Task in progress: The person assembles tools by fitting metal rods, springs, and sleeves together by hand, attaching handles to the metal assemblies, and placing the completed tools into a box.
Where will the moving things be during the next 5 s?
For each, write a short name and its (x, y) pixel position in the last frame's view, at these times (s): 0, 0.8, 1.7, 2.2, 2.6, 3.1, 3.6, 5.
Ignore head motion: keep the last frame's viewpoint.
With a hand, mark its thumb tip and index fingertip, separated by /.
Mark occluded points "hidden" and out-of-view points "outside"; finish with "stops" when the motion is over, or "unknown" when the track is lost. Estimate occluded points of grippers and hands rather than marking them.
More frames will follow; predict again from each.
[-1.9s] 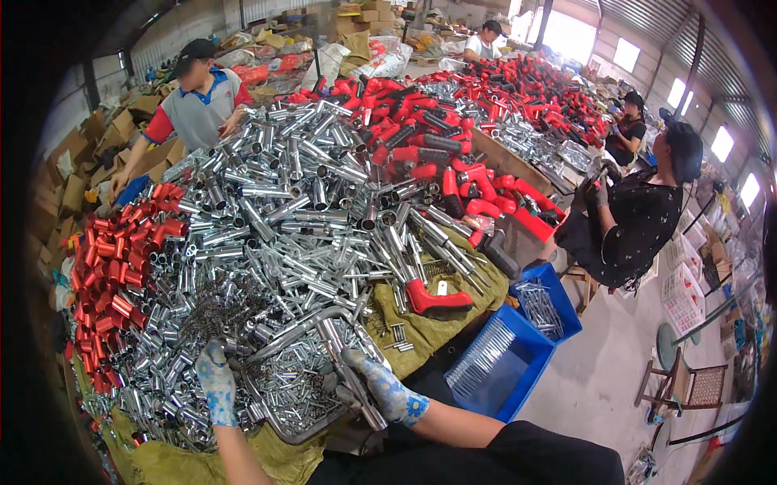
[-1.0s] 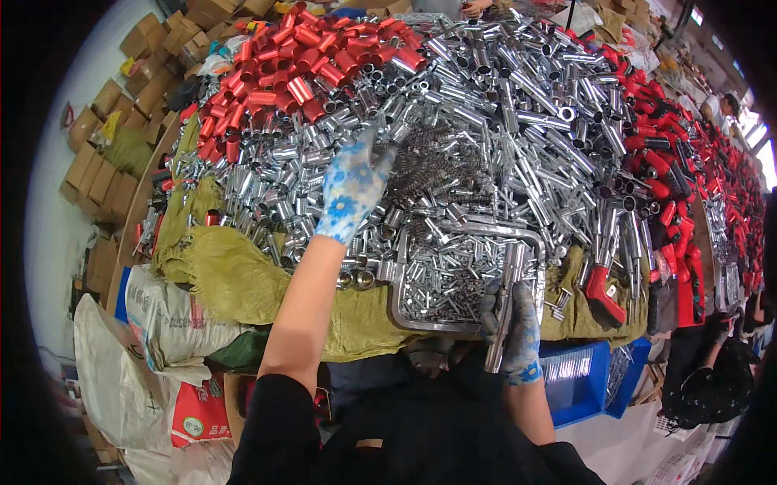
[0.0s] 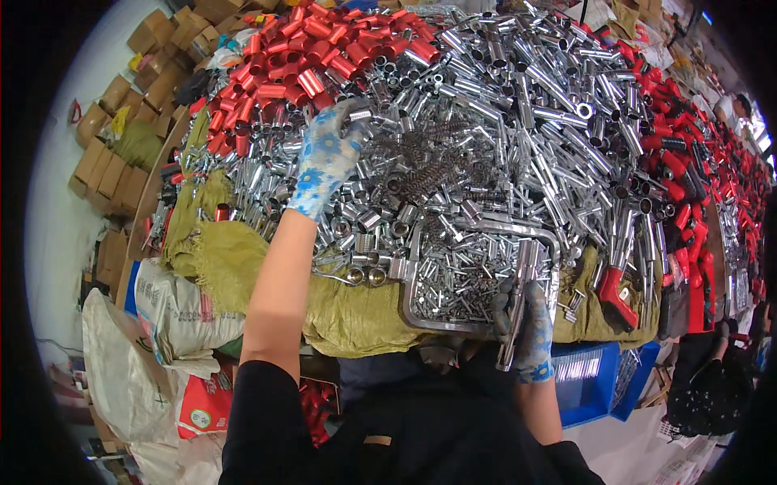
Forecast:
chrome tube assembly: (517, 308) (492, 211) (512, 288) (543, 305) (539, 289) (538, 293) (493, 304) (525, 318)
short chrome sleeve: (359, 115) (421, 193) (430, 226) (465, 275) (469, 286) (473, 298) hidden hidden
red metal sleeve: (312, 82) (312, 82) (312, 82) (312, 82) (312, 82) (311, 80) (481, 262) (523, 287)
left hand: (362, 118)/(358, 103) (425, 208)/(419, 184) (424, 235)/(419, 214) (453, 284)/(460, 259) (460, 181)/(456, 159) (335, 80)/(325, 80) (470, 253)/(464, 245) (404, 196)/(419, 171)
right hand: (537, 283)/(508, 286) (518, 172)/(482, 171) (528, 274)/(494, 283) (556, 293)/(533, 294) (548, 289)/(526, 288) (547, 289)/(524, 290) (494, 324)/(480, 313) (524, 293)/(506, 278)

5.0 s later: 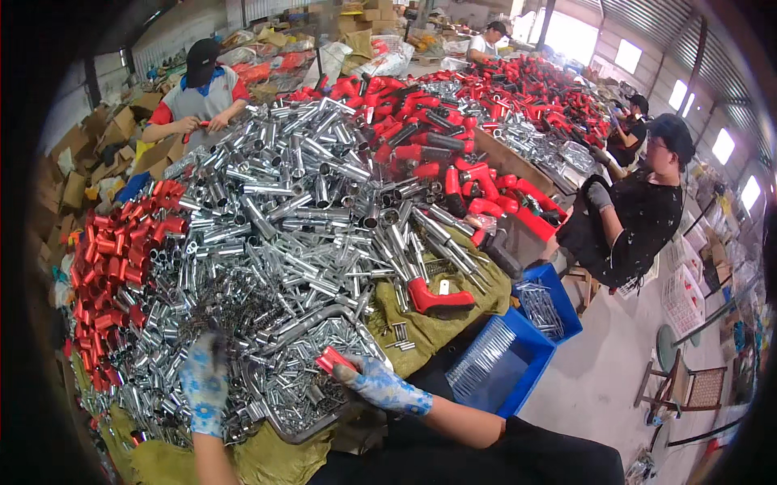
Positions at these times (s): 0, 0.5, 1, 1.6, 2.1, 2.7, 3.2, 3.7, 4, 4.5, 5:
chrome tube assembly: (362, 380) (351, 394) (360, 382) (385, 366) (475, 377) (425, 339) (367, 354) (356, 364) (362, 358) (326, 340) (329, 350)
red metal sleeve: (336, 363) (323, 380) (339, 361) (370, 341) (474, 350) (423, 299) (372, 317) (353, 322) (345, 321) (305, 319) (304, 323)
red and black pistol-grip handle: (435, 299) (435, 299) (435, 299) (435, 299) (448, 300) (333, 306) (299, 375) (322, 392) (254, 386) (225, 396) (273, 423)
chrome barrel tube: (398, 251) (398, 251) (398, 251) (398, 251) (401, 262) (393, 285) (355, 325) (346, 334) (289, 313) (247, 322) (340, 406)
dark coil spring: (218, 343) (273, 345) (324, 339) (363, 327) hidden hidden hidden hidden hidden hidden hidden
left hand: (219, 359)/(212, 336) (276, 352)/(274, 332) (317, 344)/(312, 336) (352, 289)/(353, 256) (439, 312)/(456, 287) (360, 323)/(339, 283) (276, 366)/(273, 346) (327, 410)/(302, 385) (277, 396)/(255, 385) (239, 405)/(228, 396) (285, 441)/(252, 413)
right hand: (335, 369)/(328, 362) (319, 388)/(317, 373) (336, 370)/(331, 362) (378, 340)/(362, 352) (488, 347)/(454, 355) (443, 293)/(401, 297) (386, 323)/(357, 309) (365, 323)/(340, 323) (343, 321)/(337, 324) (316, 338)/(326, 316) (349, 435)/(333, 415)

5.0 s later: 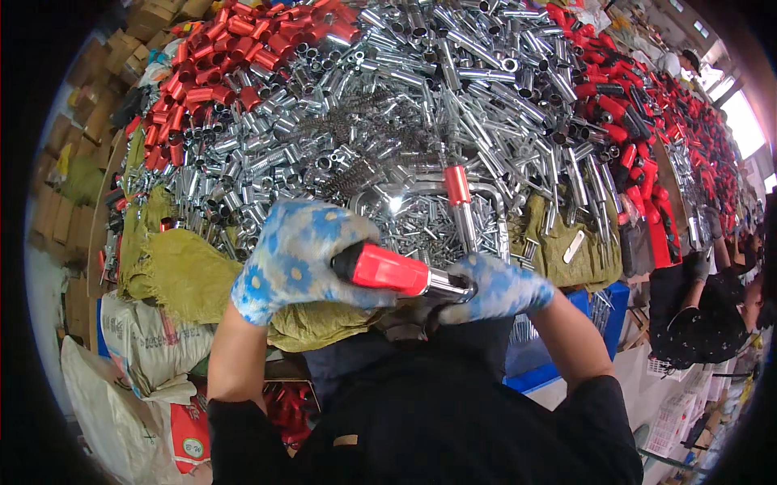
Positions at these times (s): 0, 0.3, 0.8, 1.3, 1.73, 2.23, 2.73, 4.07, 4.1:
red and black pistol-grip handle: (381, 269) (397, 249) (428, 363) (436, 350) (452, 350) (440, 356) (436, 341) (453, 119) (458, 106)
chrome barrel tube: (449, 286) (460, 288) (466, 371) (461, 368) (471, 368) (458, 363) (452, 356) (442, 260) (449, 253)
left hand: (380, 296)/(367, 245) (396, 275)/(380, 241) (423, 370)/(424, 330) (442, 370)/(429, 349) (459, 373)/(438, 352) (438, 367)/(440, 344) (449, 353)/(426, 349) (459, 121)/(459, 123) (468, 118)/(466, 121)
right hand: (451, 322)/(437, 292) (448, 313)/(443, 292) (460, 394)/(464, 386) (457, 378)/(462, 376) (468, 374)/(470, 371) (451, 373)/(457, 364) (451, 365)/(456, 359) (458, 281)/(402, 279) (460, 286)/(407, 281)

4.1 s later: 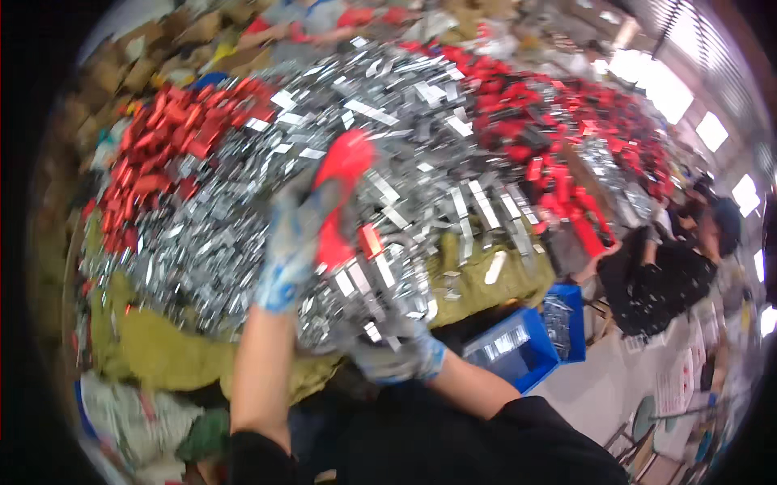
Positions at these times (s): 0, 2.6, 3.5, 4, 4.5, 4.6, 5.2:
red and black pistol-grip handle: (341, 182) (342, 184) (532, 279) (572, 373) (589, 432) stops
chrome barrel tube: (363, 301) (344, 293) (514, 373) (539, 416) (550, 436) stops
left hand: (347, 191)/(351, 192) (373, 189)/(362, 181) (563, 316)/(549, 276) (554, 363)/(564, 335) (474, 356)/(478, 343) stops
right hand: (374, 324)/(334, 329) (334, 327)/(337, 304) (488, 379)/(511, 361) unknown

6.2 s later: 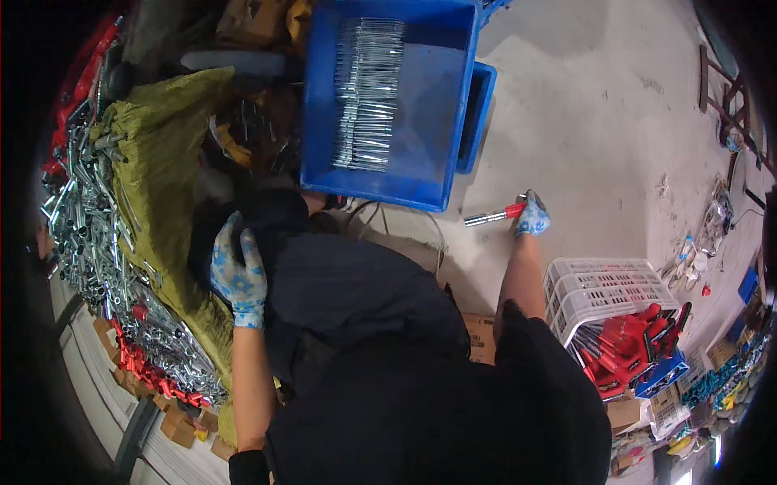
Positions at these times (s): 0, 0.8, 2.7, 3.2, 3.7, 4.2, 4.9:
red and black pistol-grip handle: (520, 211) (416, 321) (166, 408) (137, 336) (144, 339) (200, 355) (169, 324)
chrome barrel tube: (484, 218) (457, 230) (174, 462) (153, 459) (163, 480) outside (168, 459)
left hand: (245, 232)/(236, 216) (264, 232)/(253, 219) (325, 292)/(335, 263) (201, 363)/(216, 347) (158, 379)/(147, 359) (184, 451)/(162, 427) (145, 392)/(140, 379)
right hand: (530, 193)/(530, 191) (491, 207)/(486, 213) (289, 241)/(295, 225) (174, 364)/(163, 350) (192, 395)/(195, 383) (240, 423)/(243, 417) (200, 388)/(199, 377)

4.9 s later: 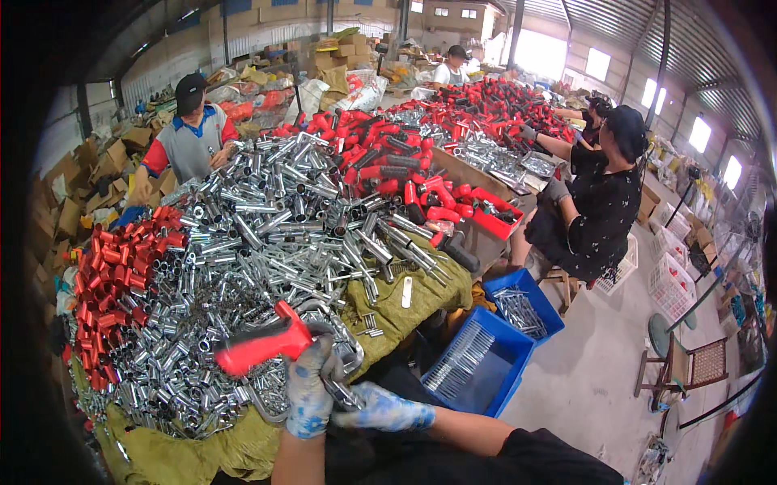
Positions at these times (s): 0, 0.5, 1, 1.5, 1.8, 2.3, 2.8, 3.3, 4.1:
chrome tube assembly: hidden hidden hidden hidden hidden hidden (301, 337) (309, 332) (321, 379)
red metal sleeve: (281, 315) (281, 315) (281, 315) (281, 315) (281, 315) (276, 316) (271, 318) (274, 315) (282, 369)
red and black pistol-grip handle: (267, 344) (254, 338) (249, 341) (235, 346) (236, 339) (259, 348) (254, 383) (215, 385) (203, 330)
chrome barrel tube: (340, 392) (346, 378) (333, 366) (320, 362) (323, 372) (391, 280) (381, 278) stops
left hand: (317, 342)/(321, 334) (296, 315)/(310, 308) (286, 314)/(302, 315) (269, 319)/(284, 319) (271, 317)/(286, 319) (290, 347)/(292, 341) (270, 364)/(261, 351) (245, 371)/(241, 358) (245, 330)/(243, 305)
right hand: (344, 405)/(342, 400) (367, 369)/(350, 395) (346, 383)/(345, 366) (331, 382)/(336, 359) (336, 372)/(333, 378) (389, 297)/(397, 283) (310, 349)/(322, 327) (304, 333)/(312, 321) (307, 389)/(310, 367)

